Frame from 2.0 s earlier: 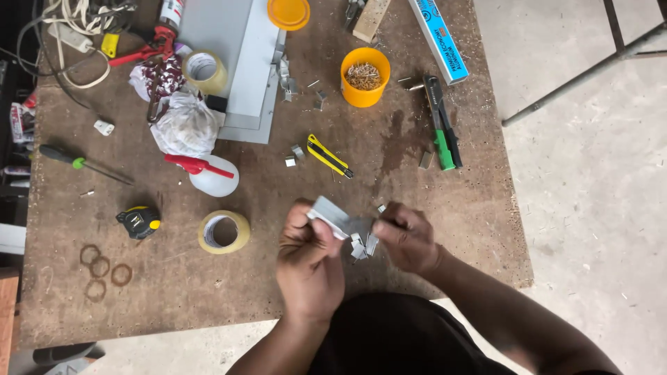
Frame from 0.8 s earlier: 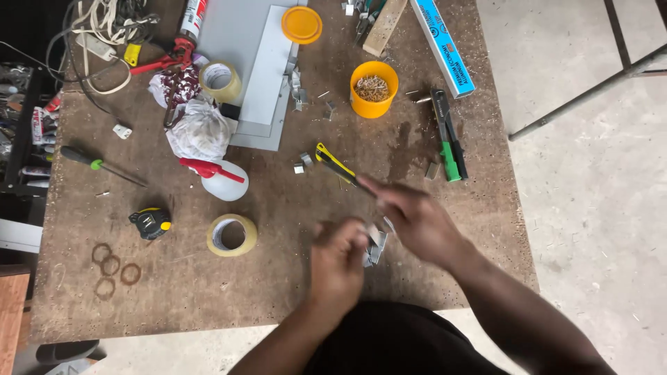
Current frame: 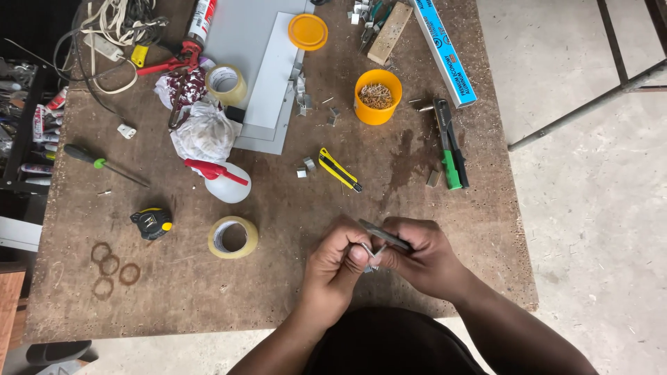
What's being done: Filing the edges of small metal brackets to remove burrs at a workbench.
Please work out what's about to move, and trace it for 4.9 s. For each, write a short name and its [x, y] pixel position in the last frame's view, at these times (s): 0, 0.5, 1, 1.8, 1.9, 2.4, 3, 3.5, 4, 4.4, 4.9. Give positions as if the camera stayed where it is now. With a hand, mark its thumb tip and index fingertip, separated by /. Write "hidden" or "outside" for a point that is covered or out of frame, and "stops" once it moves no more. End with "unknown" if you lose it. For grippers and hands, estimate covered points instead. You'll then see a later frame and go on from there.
flat metal file: [387, 236] [369, 255] [419, 199] [417, 212] [408, 245] [417, 207] [392, 220] [379, 218] [390, 215] [403, 218] [352, 188]
long aluminium angle bracket: [373, 251] [345, 241] [311, 232] [389, 228] [398, 227] [358, 220] [332, 220] [330, 222] [352, 241] [368, 253] [366, 238]
left hand: [363, 251]/[368, 257] [334, 238]/[342, 249] [302, 227]/[307, 237] [357, 231]/[372, 232] [373, 229]/[391, 233] [348, 221]/[344, 220] [321, 219]/[317, 213] [318, 221]/[316, 218] [337, 240]/[342, 244] [359, 252]/[371, 242] [361, 235]/[366, 247]
right hand: [368, 258]/[378, 255] [394, 253]/[392, 246] [429, 209]/[413, 192] [404, 210]/[400, 206] [398, 225]/[395, 213] [420, 235]/[400, 198] [406, 233]/[408, 224] [391, 219]/[399, 227] [404, 246]/[400, 213] [381, 251]/[382, 258] [387, 228]/[371, 198]

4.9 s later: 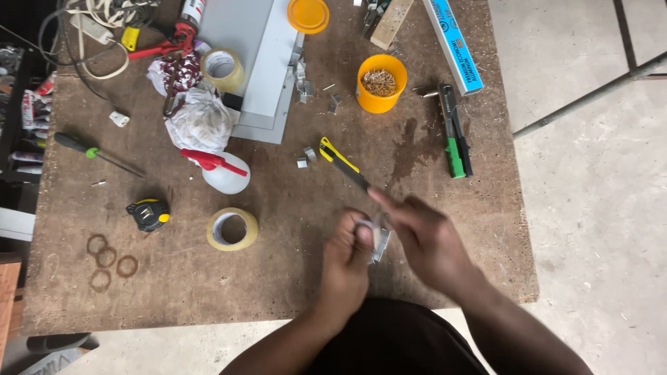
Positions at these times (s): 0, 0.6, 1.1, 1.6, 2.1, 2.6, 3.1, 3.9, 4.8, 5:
flat metal file: [356, 178] [381, 221] [375, 234] [385, 217] [384, 201] [425, 176] [402, 183] [364, 229] [346, 241] [367, 231]
long aluminium angle bracket: [371, 230] [371, 246] [367, 245] [353, 241] [375, 234] [374, 226] [348, 220] [334, 212] [329, 227] [327, 227]
left hand: [367, 227]/[371, 239] [365, 249]/[373, 246] [360, 242]/[371, 252] [343, 233]/[349, 247] [349, 247]/[365, 237] [363, 245]/[347, 197] [328, 218]/[338, 222] [316, 206]/[325, 219] [306, 234]/[314, 235] [305, 225]/[319, 228]
right hand: [393, 219]/[377, 189] [395, 266]/[368, 228] [397, 234]/[408, 246] [404, 217]/[415, 238] [370, 248]/[380, 239] [389, 234]/[400, 238] [386, 234]/[380, 199] [386, 226]/[394, 234] [374, 238]/[368, 232] [383, 236]/[394, 244]

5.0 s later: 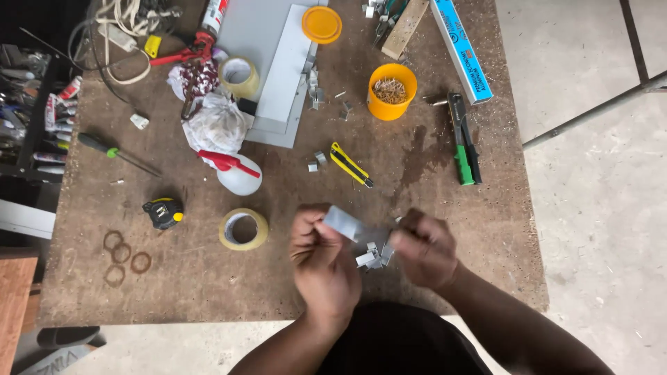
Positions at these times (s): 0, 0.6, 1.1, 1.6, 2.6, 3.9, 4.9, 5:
flat metal file: [379, 232] [367, 233] [358, 235] [387, 223] [422, 216] [409, 222] [305, 156] [298, 161]
long aluminium angle bracket: [343, 223] [351, 216] [342, 226] [345, 222] [403, 223] [368, 201] [368, 222] [368, 222]
left hand: [322, 220]/[335, 224] [327, 217]/[341, 221] [322, 225]/[333, 228] [345, 229]/[330, 228] [389, 222]/[386, 224] [343, 192]/[352, 201] [356, 263]/[353, 259] [351, 263]/[349, 260]
right hand: [394, 237]/[406, 245] [384, 228]/[380, 229] [391, 244]/[377, 236] [404, 220]/[421, 231] [434, 226]/[432, 216] [426, 234]/[416, 228] [315, 175]/[322, 165] [316, 175]/[310, 162]

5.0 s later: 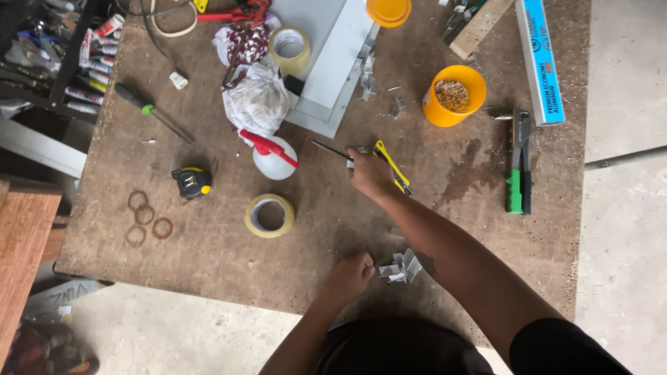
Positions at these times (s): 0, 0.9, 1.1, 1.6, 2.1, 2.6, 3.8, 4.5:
flat metal file: [335, 152] [431, 159] [478, 168] [482, 191] [463, 193] [439, 243] [433, 249] [431, 246]
small aluminium angle bracket: [350, 164] [385, 191] [422, 196] [441, 228] [431, 242] [441, 262] [440, 275] [438, 280]
left hand: [372, 268]/[370, 264] [379, 197]/[375, 194] [406, 192]/[409, 201] [412, 225]/[415, 212] [400, 231]/[403, 234] [406, 247]/[408, 247] [414, 270]/[402, 268] [395, 259]/[398, 258]
right hand: [350, 170]/[347, 155] [387, 181]/[395, 198] [424, 186]/[426, 205] [436, 211]/[438, 230] [435, 219]/[426, 231] [466, 263]/[453, 242] [457, 254]/[465, 259] [457, 251]/[458, 255]

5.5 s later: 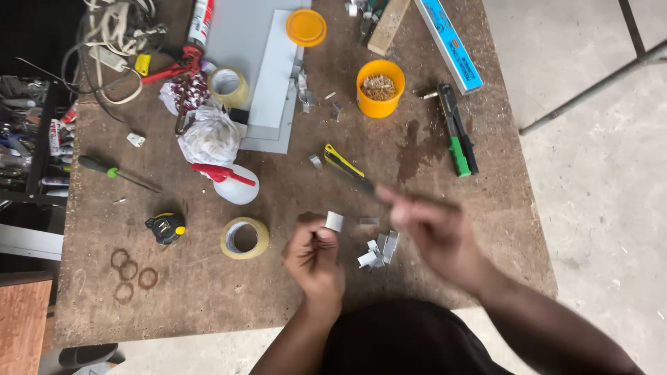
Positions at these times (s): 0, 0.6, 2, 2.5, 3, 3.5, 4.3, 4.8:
flat metal file: [361, 181] [387, 203] [403, 216] [415, 228] [390, 235] [388, 199] [385, 191] [424, 204]
small aluminium angle bracket: [335, 221] [360, 241] [372, 231] [364, 218] [347, 226] [332, 213] [372, 227] [371, 245]
left hand: [325, 226]/[332, 229] [348, 247]/[352, 247] [360, 231]/[354, 201] [356, 231]/[365, 225] [334, 235]/[342, 235] [320, 218]/[328, 222] [367, 232]/[369, 237] [357, 240]/[364, 249]
right hand: [399, 225]/[395, 217] [362, 248]/[367, 247] [372, 246]/[383, 246] [391, 235]/[378, 223] [413, 236]/[418, 253] [404, 217]/[406, 204] [375, 235]/[376, 235] [377, 247]/[379, 240]

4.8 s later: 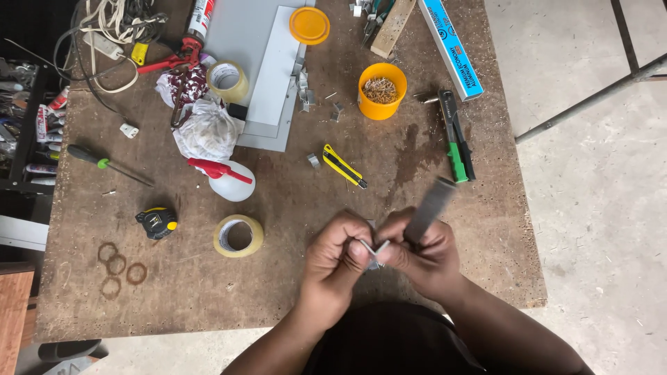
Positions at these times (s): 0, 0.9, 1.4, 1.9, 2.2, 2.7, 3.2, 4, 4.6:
flat metal file: [428, 211] [371, 231] [382, 219] [347, 172] [355, 213] [424, 187] [411, 190] [380, 225] [360, 235]
small aluminium angle bracket: [374, 251] [343, 231] [334, 214] [366, 234] [360, 229] [362, 212] [377, 229] [346, 239] [331, 235]
left hand: [362, 246]/[366, 255] [342, 225]/[344, 238] [321, 202]/[323, 212] [359, 232]/[359, 239] [349, 226]/[351, 239] [364, 231]/[367, 215] [365, 234]/[365, 238] [328, 238]/[339, 245] [340, 225]/[345, 244]
right hand: [379, 253]/[381, 246] [402, 228]/[394, 225] [403, 236]/[398, 225] [373, 197]/[358, 194] [358, 245]/[353, 224] [378, 219]/[374, 220] [390, 227]/[389, 238] [408, 243]/[403, 227] [391, 235]/[384, 231]

